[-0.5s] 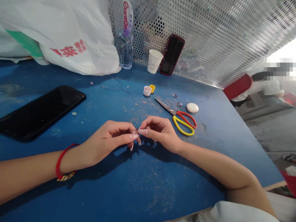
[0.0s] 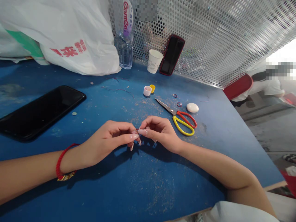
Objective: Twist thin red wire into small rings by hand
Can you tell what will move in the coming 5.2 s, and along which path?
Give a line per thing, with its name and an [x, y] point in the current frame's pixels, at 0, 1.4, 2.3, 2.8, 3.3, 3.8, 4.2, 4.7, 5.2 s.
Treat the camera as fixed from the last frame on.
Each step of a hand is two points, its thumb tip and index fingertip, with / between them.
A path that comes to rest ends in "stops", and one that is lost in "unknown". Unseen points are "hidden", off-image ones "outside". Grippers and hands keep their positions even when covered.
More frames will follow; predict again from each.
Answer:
left hand: [138, 135]/[135, 145] [141, 135]/[135, 145] [141, 136]/[135, 146] [140, 140]/[136, 150] [140, 141]/[137, 151] [140, 139]/[135, 148] [141, 140]/[133, 151] [139, 142]/[131, 154] [139, 141]/[129, 154]
right hand: [136, 134]/[142, 131] [136, 131]/[143, 131] [138, 134]/[144, 133] [138, 136]/[144, 135] [140, 135]/[144, 138] [141, 131]/[144, 133] [134, 145]/[143, 140] [139, 140]/[140, 144] [138, 136]/[140, 144]

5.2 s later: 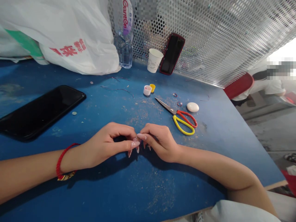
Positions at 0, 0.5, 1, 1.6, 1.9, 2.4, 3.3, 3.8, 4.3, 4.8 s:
left hand: [139, 141]/[130, 154] [138, 142]/[131, 154] [138, 140]/[130, 153] [140, 143]/[130, 155] [139, 143]/[130, 155] [139, 142]/[129, 155] [142, 145]/[135, 154] [139, 145]/[136, 153] [140, 141]/[129, 151] [137, 142]/[128, 152]
right hand: [138, 136]/[140, 143] [137, 132]/[141, 141] [135, 136]/[141, 139] [134, 137]/[140, 143] [135, 135]/[140, 144] [134, 136]/[140, 142] [134, 142]/[144, 147] [133, 138]/[142, 146] [144, 138]/[146, 143] [130, 154]/[140, 144]

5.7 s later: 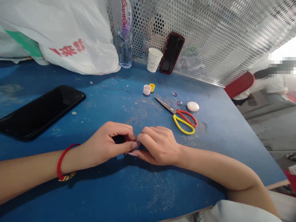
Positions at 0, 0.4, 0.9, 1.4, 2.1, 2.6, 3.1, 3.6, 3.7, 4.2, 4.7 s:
left hand: [138, 141]/[127, 152] [138, 141]/[128, 151] [139, 140]/[127, 150] [138, 140]/[126, 149] [138, 141]/[127, 151] [139, 144]/[130, 154] [141, 148]/[140, 155] [145, 144]/[133, 152] [145, 144]/[132, 152] [142, 144]/[129, 154] [141, 143]/[130, 153]
right hand: [129, 152]/[140, 143] [129, 151]/[138, 141] [130, 150]/[139, 140] [129, 150]/[139, 141] [129, 153]/[138, 143] [130, 155]/[139, 148] [130, 161]/[147, 148] [142, 148]/[146, 149] [143, 146]/[143, 145] [137, 149]/[141, 146] [138, 150]/[142, 151]

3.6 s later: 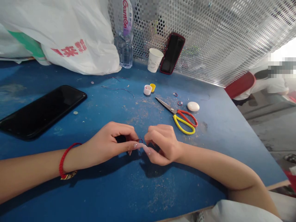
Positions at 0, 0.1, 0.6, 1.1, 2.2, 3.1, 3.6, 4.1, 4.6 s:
left hand: [145, 144]/[134, 152] [146, 144]/[133, 152] [143, 144]/[130, 153] [142, 143]/[130, 152] [140, 133]/[136, 142] [141, 133]/[134, 142] [141, 134]/[134, 143] [142, 138]/[133, 144] [140, 135]/[130, 146]
right hand: [143, 148]/[147, 148] [143, 146]/[144, 145] [137, 148]/[142, 145] [139, 150]/[143, 150] [139, 138]/[141, 134] [138, 138]/[139, 136] [138, 140]/[140, 139] [140, 141]/[142, 141] [139, 140]/[142, 142]

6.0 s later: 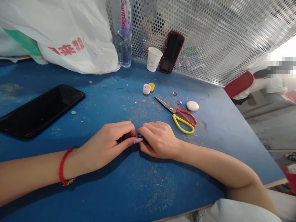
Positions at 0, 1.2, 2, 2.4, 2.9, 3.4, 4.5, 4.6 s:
left hand: [140, 136]/[130, 144] [141, 136]/[129, 144] [141, 135]/[131, 143] [140, 134]/[133, 141] [141, 130]/[133, 136] [142, 129]/[133, 138] [143, 123]/[133, 136] [143, 124]/[133, 136]
right hand: [139, 139]/[140, 138] [138, 139]/[139, 140] [139, 137]/[139, 138] [139, 137]/[138, 138] [140, 132]/[137, 134] [141, 134]/[140, 138] stops

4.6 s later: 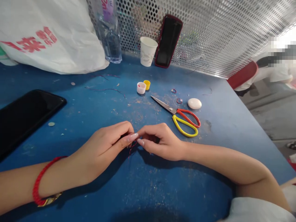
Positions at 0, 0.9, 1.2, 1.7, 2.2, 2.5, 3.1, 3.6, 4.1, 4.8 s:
thin red wire: [132, 146] [130, 146] [129, 148] [128, 152] [128, 154] [130, 145] [129, 151] [136, 153] stops
left hand: [136, 133]/[126, 147] [135, 133]/[127, 147] [136, 132]/[127, 147] [137, 133]/[127, 149] [135, 135]/[128, 150] [134, 131]/[129, 146] [136, 133]/[130, 148] [134, 139]/[132, 150] [142, 149]/[132, 151] [141, 153]/[129, 162]
right hand: [136, 143]/[134, 146] [135, 142]/[136, 145] [133, 138]/[135, 142] [133, 144]/[138, 145] [134, 140]/[140, 145] [135, 137]/[143, 145] [134, 140]/[139, 146] [134, 145]/[143, 143] [132, 152]/[140, 145] [136, 149]/[144, 152]

